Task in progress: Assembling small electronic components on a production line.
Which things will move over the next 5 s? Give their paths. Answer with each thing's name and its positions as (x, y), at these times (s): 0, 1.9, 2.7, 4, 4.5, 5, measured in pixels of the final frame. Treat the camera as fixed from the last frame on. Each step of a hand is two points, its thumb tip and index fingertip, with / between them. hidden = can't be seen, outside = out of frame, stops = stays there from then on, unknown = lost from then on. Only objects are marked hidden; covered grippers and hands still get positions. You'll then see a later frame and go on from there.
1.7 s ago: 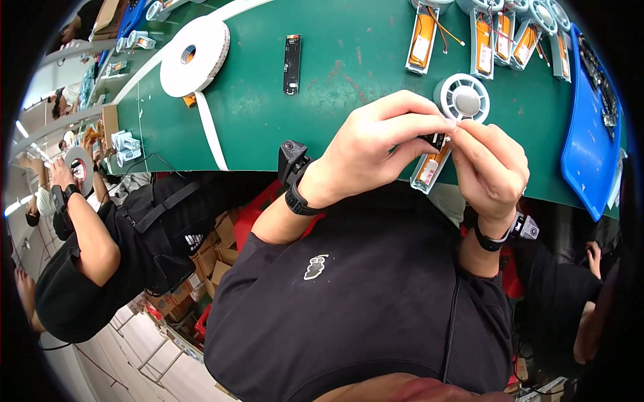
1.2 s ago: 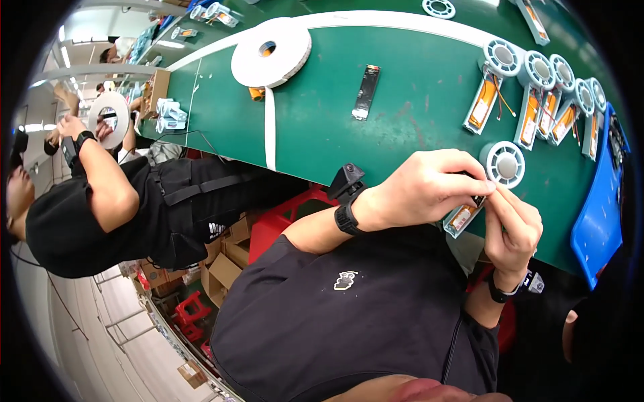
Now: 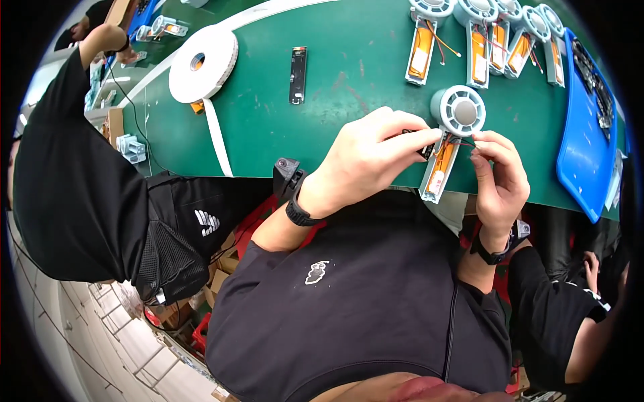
light blue handheld fan body: (450, 136) (458, 137) (521, 130) (518, 129) (522, 131) (526, 137)
black circuit board: (421, 149) (440, 160) (497, 123) (499, 131) (503, 131) (510, 134)
black circuit board: (298, 75) (298, 75) (421, 121) (423, 131) stops
light blue handheld fan body: hidden outside outside outside (326, 9) (380, 37)
light blue handheld fan body: hidden outside outside outside outside (408, 15)
left hand: (417, 159)/(440, 134) (436, 169)/(452, 146) (411, 158)/(444, 143) outside (316, 5)/outside (343, 14)/(368, 10)
right hand: (473, 155)/(480, 130) (453, 150)/(458, 144) (527, 133)/(530, 119) (523, 138)/(526, 132) (527, 139)/(529, 132) (534, 141)/(534, 134)

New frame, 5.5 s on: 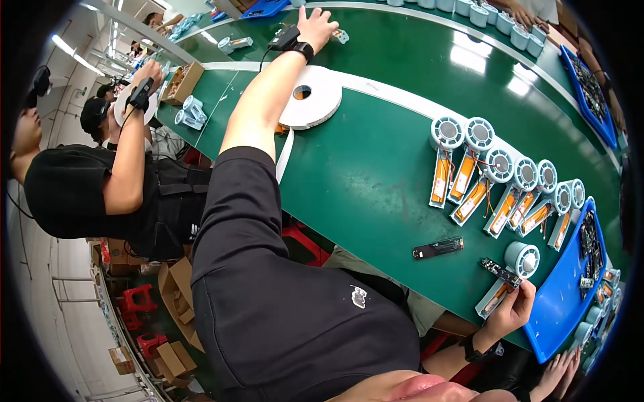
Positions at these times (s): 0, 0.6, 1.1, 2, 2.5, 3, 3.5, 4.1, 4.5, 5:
light blue handheld fan body: (511, 275) (509, 277) (509, 275) (488, 273) (467, 261) (456, 277) (468, 262) (474, 263) (475, 269) (473, 261)
black circuit board: (500, 272) (499, 274) (499, 272) (471, 275) (453, 280) (467, 287) (487, 272) (480, 277) (484, 284) (470, 277)
black circuit board: (438, 248) (438, 248) (438, 248) (357, 176) (327, 162) stops
light blue handheld fan body: (330, 30) (378, 42) (413, 157) (412, 151) stops
left hand: (326, 32)/(331, 28) (373, 49)/(378, 47) (405, 161)/(416, 164) (350, 190)/(358, 175) (441, 291)/(462, 269) (464, 269)/(475, 267) (473, 267)/(476, 265) (460, 271)/(465, 263) (459, 264)/(466, 258) (460, 268)/(466, 264)
right hand: (515, 286)/(518, 280) (514, 286)/(517, 281) (515, 283)/(517, 278) (489, 284)/(490, 281) (475, 282)/(477, 279) (462, 289)/(466, 290) (485, 273)/(491, 267) (474, 282)/(485, 266) (477, 279)/(491, 267) (469, 289)/(480, 271)

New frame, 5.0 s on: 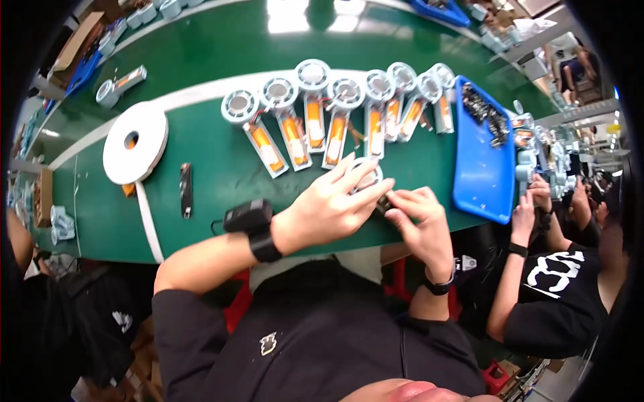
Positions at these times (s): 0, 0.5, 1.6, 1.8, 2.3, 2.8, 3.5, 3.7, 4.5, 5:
light blue handheld fan body: (377, 191) (379, 187) (283, 28) (304, 33) stops
black circuit board: (385, 205) (391, 205) (307, 17) (328, 25) stops
black circuit board: (186, 191) (186, 191) (186, 191) (186, 191) (186, 191) (186, 191) (186, 191) (186, 191) (275, 203) (377, 228)
light blue handheld fan body: (288, 121) (288, 121) (288, 121) (288, 121) (288, 121) (288, 121) (294, 97) (289, 97) (296, 105) (296, 105)
light blue handheld fan body: (314, 103) (314, 103) (314, 103) (314, 103) (314, 103) (314, 103) (317, 79) (311, 80) (319, 87) (319, 87)
light blue handheld fan body: (255, 131) (255, 131) (255, 131) (255, 131) (255, 131) (255, 131) (264, 107) (260, 109) (266, 110) (266, 110)
light blue handheld fan body: (121, 86) (121, 86) (121, 86) (176, 58) (371, 199) (392, 211) (392, 211) (392, 211) (387, 210) (391, 213)
light blue handheld fan body: (340, 121) (340, 121) (340, 121) (340, 121) (340, 121) (340, 121) (340, 97) (337, 101) stops
left hand: (369, 205)/(372, 198) (362, 203)/(364, 195) (261, 33)/(267, 25) (199, 50)/(193, 33) (347, 202)/(371, 201) (348, 183)/(354, 150) (330, 145)/(330, 100) (326, 147)/(324, 104) (279, 210)/(271, 199) (379, 229)/(378, 206)
right hand: (393, 216)/(391, 194) (394, 212)/(386, 189) (416, 210)/(413, 215) (427, 210)/(414, 218) (430, 198)/(415, 202) (420, 188)/(423, 164) (348, 148)/(342, 95) (366, 146)/(348, 92) (396, 211)/(405, 176) (404, 220)/(410, 211)

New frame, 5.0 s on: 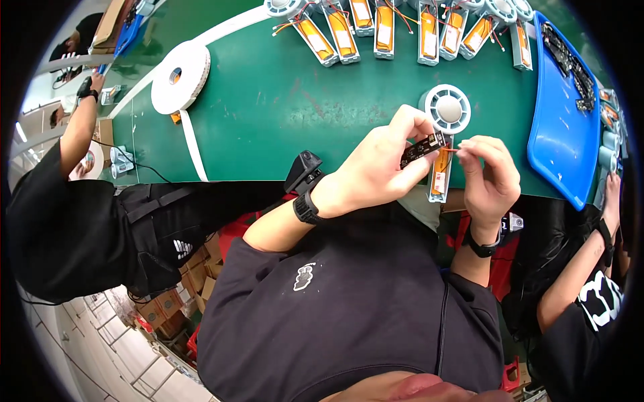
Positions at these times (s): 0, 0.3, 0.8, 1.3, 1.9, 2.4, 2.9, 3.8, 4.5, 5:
black circuit board: (422, 149) (404, 130) (415, 140) (407, 138) (407, 137) (411, 140) (414, 149) (425, 141) (422, 137) (421, 133)
left hand: (428, 154)/(426, 126) (418, 134)/(412, 104) (421, 143)/(437, 126) (419, 148)/(434, 126) (416, 143)/(427, 131) (417, 147)/(428, 132) (422, 160)/(430, 149) (413, 145)/(441, 129) (408, 148)/(433, 123) (407, 146)/(432, 124)
right hand: (459, 150)/(466, 139) (446, 149)/(454, 132) (434, 138)/(438, 130) (434, 137)/(440, 129) (431, 136)/(435, 134) (429, 138)/(437, 140) (423, 146)/(452, 148) (444, 144)/(456, 132) (434, 143)/(445, 129) (432, 141)/(447, 111)

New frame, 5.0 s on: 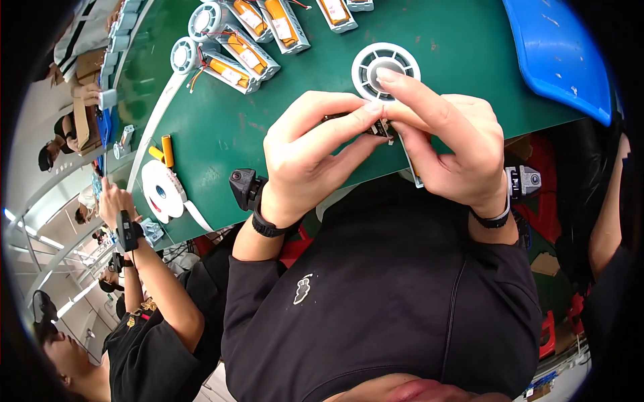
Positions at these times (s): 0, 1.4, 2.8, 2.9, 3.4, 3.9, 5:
black circuit board: (370, 127) (381, 134) (340, 80) (341, 79) (343, 75) (407, 164) (473, 95)
light blue handheld fan body: (397, 109) (398, 110) (395, 109) (398, 109) (400, 107) (404, 109) (430, 109)
left hand: (375, 138)/(384, 106) (374, 144)/(386, 117) (371, 138)/(379, 124) (372, 134)/(377, 118) (378, 132)/(386, 115) (409, 146)/(415, 115) (444, 115)/(438, 100)
right hand: (400, 121)/(388, 84) (407, 126)/(398, 119) (395, 136)/(385, 134) (398, 137)/(387, 129) (410, 133)/(386, 120) (433, 155)/(437, 149) (474, 102)/(469, 81)

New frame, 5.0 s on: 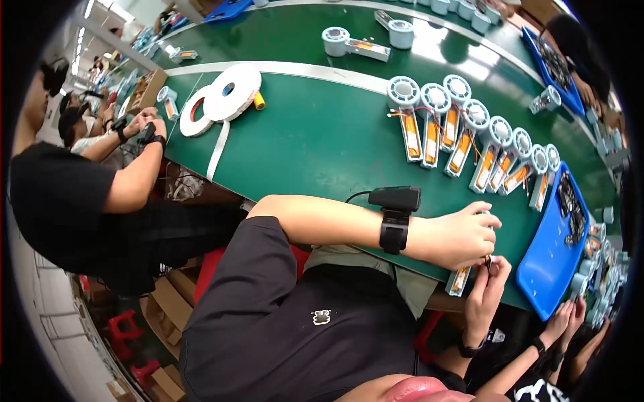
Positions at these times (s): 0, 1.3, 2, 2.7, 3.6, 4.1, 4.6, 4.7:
black circuit board: (487, 261) (478, 249) (476, 258) (470, 267) hidden hidden hidden hidden
light blue handheld fan body: (470, 253) (475, 240) (474, 244) (474, 249) (397, 33) (435, 57) stops
light blue handheld fan body: (352, 44) (352, 44) (352, 44) (352, 44) (352, 44) (490, 57) (444, 231) (448, 233)
left hand: (475, 261)/(477, 252) (458, 239)/(466, 233) (461, 245)/(466, 238) (459, 247)/(461, 241) (408, 47)/(399, 37) (466, 66)/(462, 49) (434, 211)/(460, 211) (440, 210)/(471, 211)
right hand: (485, 265)/(490, 253) (477, 257)/(487, 241) (470, 264)/(478, 251) (472, 268)/(479, 248) (490, 267)/(481, 264) (513, 264)/(514, 253) (544, 173)/(545, 166) (546, 170)/(551, 168)

